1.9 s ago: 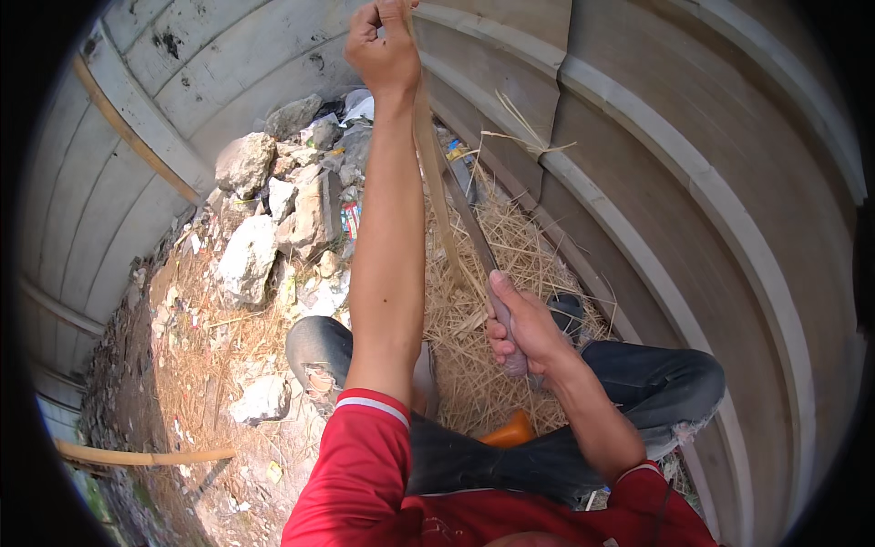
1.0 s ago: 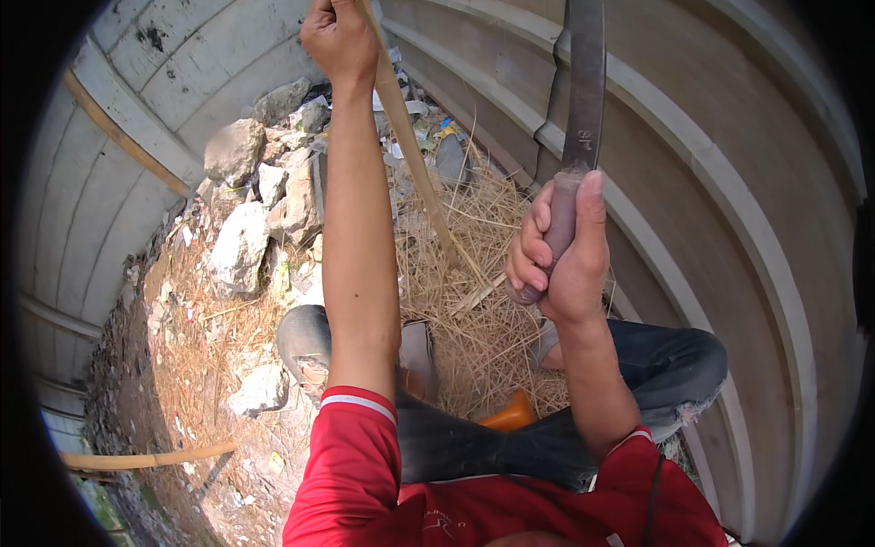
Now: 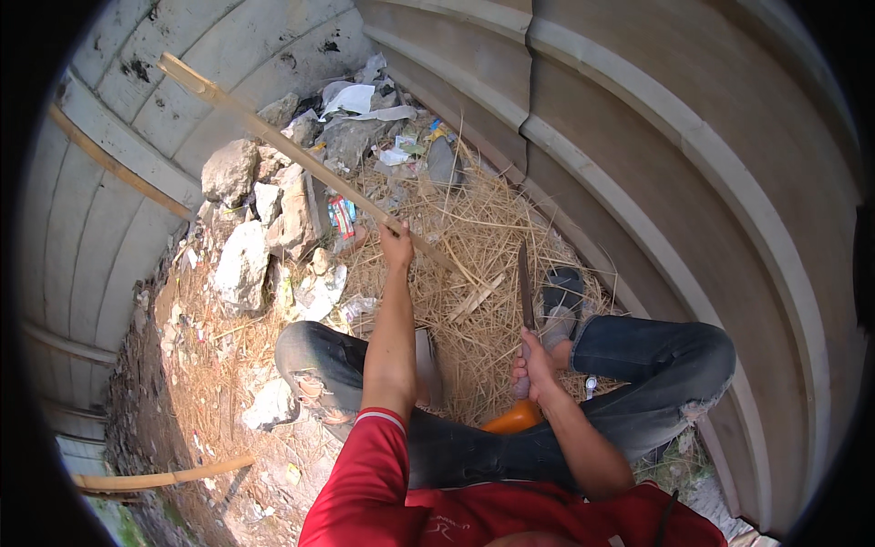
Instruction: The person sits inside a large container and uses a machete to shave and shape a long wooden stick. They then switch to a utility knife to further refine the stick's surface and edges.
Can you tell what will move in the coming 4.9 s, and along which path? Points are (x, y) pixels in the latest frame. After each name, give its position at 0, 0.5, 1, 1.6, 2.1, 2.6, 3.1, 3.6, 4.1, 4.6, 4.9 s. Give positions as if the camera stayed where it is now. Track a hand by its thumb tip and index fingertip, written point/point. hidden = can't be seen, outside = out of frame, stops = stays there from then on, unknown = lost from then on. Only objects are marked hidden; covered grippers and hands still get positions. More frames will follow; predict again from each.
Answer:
long bamboo strip: (321, 172) (317, 134) (310, 116) (219, 147) (290, 157) (430, 122) (502, 110) (394, 127) (502, 115) (550, 97) (507, 104)
machete with wooden handle: (528, 312) (503, 316) (510, 314) (505, 320) (509, 321) (511, 321) (511, 316) (499, 314) stops
left hand: (406, 223)/(394, 218) (340, 131)/(322, 111) (334, 131)/(332, 102) (228, 165)/(222, 168) (307, 148)/(322, 148) (395, 126)/(358, 116) (513, 113)/(498, 99) (357, 40)/(365, 38) (485, 76)/(416, 40) (568, 125)/(523, 78) (515, 122)/(505, 94)
right hand: (523, 329)/(521, 351) (500, 339)/(504, 361) (506, 336)/(508, 356) (502, 339)/(503, 359) (504, 341)/(504, 358) (504, 340)/(505, 356) (504, 339)/(503, 356) (489, 345)/(494, 359) stops

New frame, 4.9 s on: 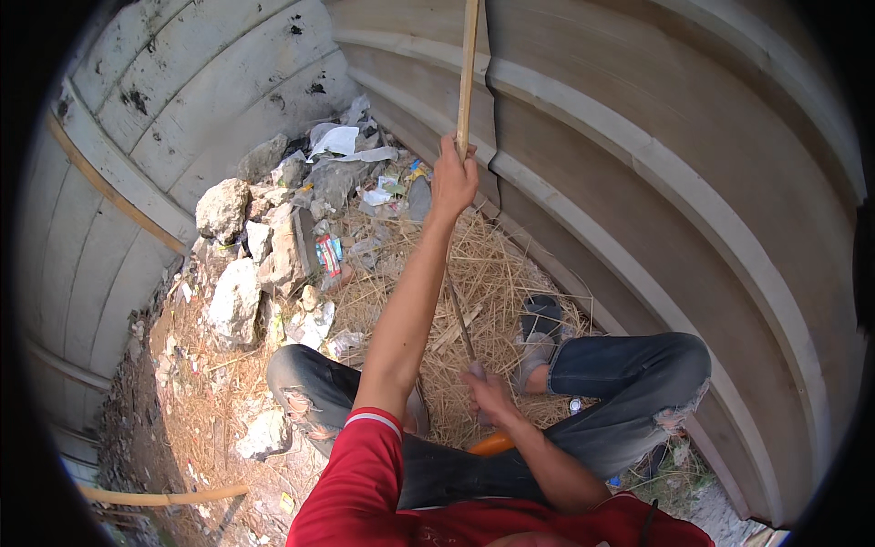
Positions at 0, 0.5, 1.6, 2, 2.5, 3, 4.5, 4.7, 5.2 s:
long bamboo strip: (462, 144) (315, 186) (340, 207) (335, 200) (352, 195) (362, 201) (350, 226) (354, 223) (375, 226)
machete with wooden handle: (466, 342) (454, 381) (514, 172) (418, 305) (440, 217) (438, 306) (413, 233) (427, 205) (455, 316)
left hand: (470, 160)/(460, 134) (249, 106)/(282, 118) (277, 116)/(300, 129) (276, 102)/(305, 111) (303, 73)/(321, 87) (316, 77)/(334, 93) (252, 107)/(279, 119) (258, 95)/(282, 111) (286, 80)/(310, 94)
right hand: (463, 372)/(466, 388) (474, 406)/(487, 402) (490, 237)/(449, 285) (430, 329)/(435, 357) (461, 254)/(450, 298) (446, 323)/(447, 346) (421, 252)/(437, 288) (417, 245)/(407, 268) (469, 332)/(468, 355)

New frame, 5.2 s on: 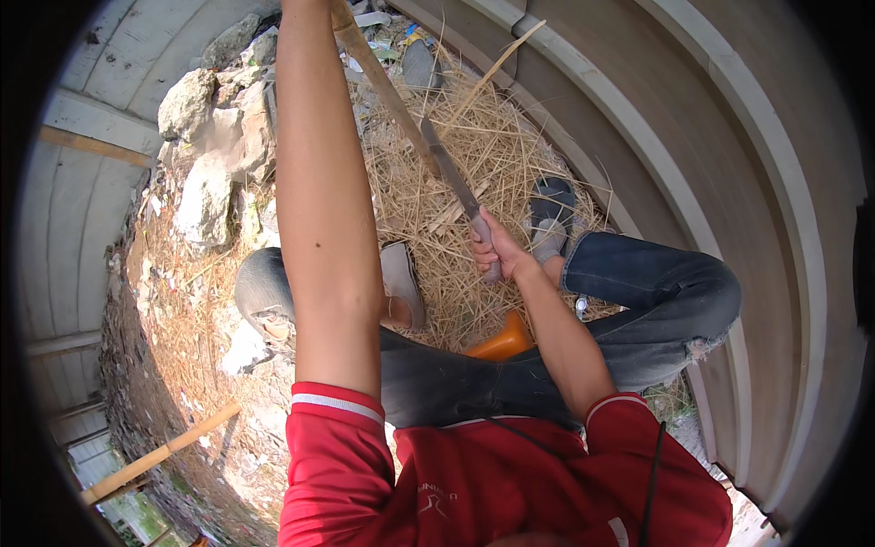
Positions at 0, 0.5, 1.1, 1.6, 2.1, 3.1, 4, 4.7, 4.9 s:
long bamboo strip: (376, 75) (360, 75) (323, 75) (324, 61) (346, 63) (324, 57) (338, 58) (345, 62) (333, 62)
machete with wooden handle: (462, 191) (462, 107) (455, 175) (443, 199) (506, 58) (464, 60) (416, 137) (424, 189) (449, 195)
right hand: (477, 211)/(476, 238) (447, 156)/(439, 184) (473, 189)/(479, 220) (454, 218)/(458, 244) (481, 108)/(444, 165) (496, 104)/(482, 175) (436, 198)/(439, 218) (442, 217)/(449, 237) (460, 214)/(466, 246)

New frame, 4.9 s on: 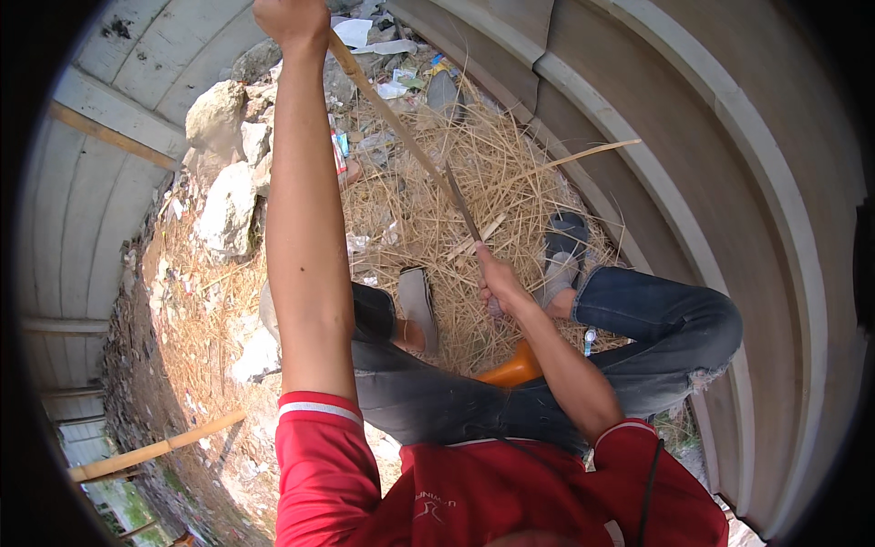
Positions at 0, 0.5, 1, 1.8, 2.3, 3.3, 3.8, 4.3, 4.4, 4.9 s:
long bamboo strip: (369, 93) (383, 99) (387, 99) (379, 96) (372, 94) (303, 114) (324, 73) (350, 78) (338, 76) (334, 85)
machete with wooden handle: (470, 227) (480, 255) (495, 187) (474, 224) (474, 250) (474, 188) (466, 231) (474, 256) (472, 238) (474, 256)
left hand: outside outside outside outside outside (160, 62)/(220, 68) (209, 6)/(267, 21) outside outside (214, 3)/(265, 12)
right hand: (480, 246)/(483, 277) (476, 261)/(481, 284) (481, 232)/(475, 254) (484, 239)/(483, 273) (477, 266)/(476, 292) (480, 212)/(475, 245) (469, 249)/(467, 275) (472, 256)/(472, 282) (473, 250)/(473, 281) (474, 263)/(473, 288)

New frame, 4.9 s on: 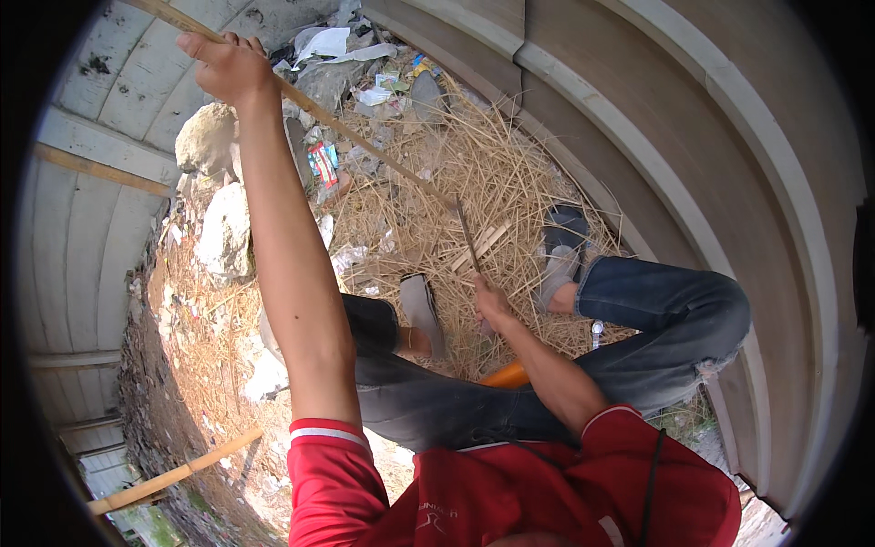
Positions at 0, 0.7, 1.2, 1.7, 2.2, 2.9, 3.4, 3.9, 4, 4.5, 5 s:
long bamboo strip: (308, 105) (287, 98) (299, 83) (375, 57) (358, 60) (339, 69) (325, 61) (327, 57) (331, 54) (339, 49) (323, 64)
machete with wooden handle: (473, 257) (484, 182) (462, 189) (632, 110) (450, 195) (537, 174) (486, 209) (477, 215) (540, 157) (505, 174) (495, 263)
left hand: (175, 42)/(229, 41) (173, 53)/(239, 61) unknown
right hand: (474, 264)/(475, 289) (494, 219)/(484, 252) (493, 230)/(495, 272) (683, 174)/(589, 228) (561, 230)/(512, 288) (555, 214)/(526, 262) (501, 242)/(487, 290) (489, 229)/(475, 273) (556, 189)/(525, 237) (539, 204)/(520, 261) (496, 263)/(493, 295)

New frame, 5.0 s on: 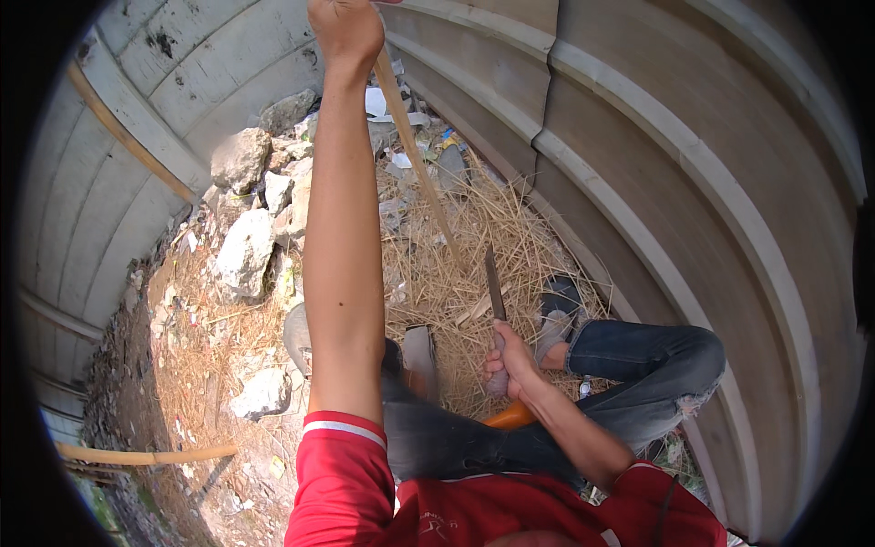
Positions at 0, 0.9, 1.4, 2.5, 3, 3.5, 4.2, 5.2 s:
long bamboo strip: (401, 120) (358, 129) (317, 183) (286, 227) (328, 142) (335, 151) (298, 172) (374, 164)
machete with wooden handle: (498, 308) (502, 285) (496, 290) (501, 285) (504, 297) (508, 299) (495, 293) (481, 287)
left hand: outside (276, 57)/(290, 33) (374, 200)/(385, 211) (238, 239)/(275, 219) (319, 176)/(342, 165) (383, 186)/(416, 190) (293, 155)/(321, 188) (341, 145)/(372, 153)

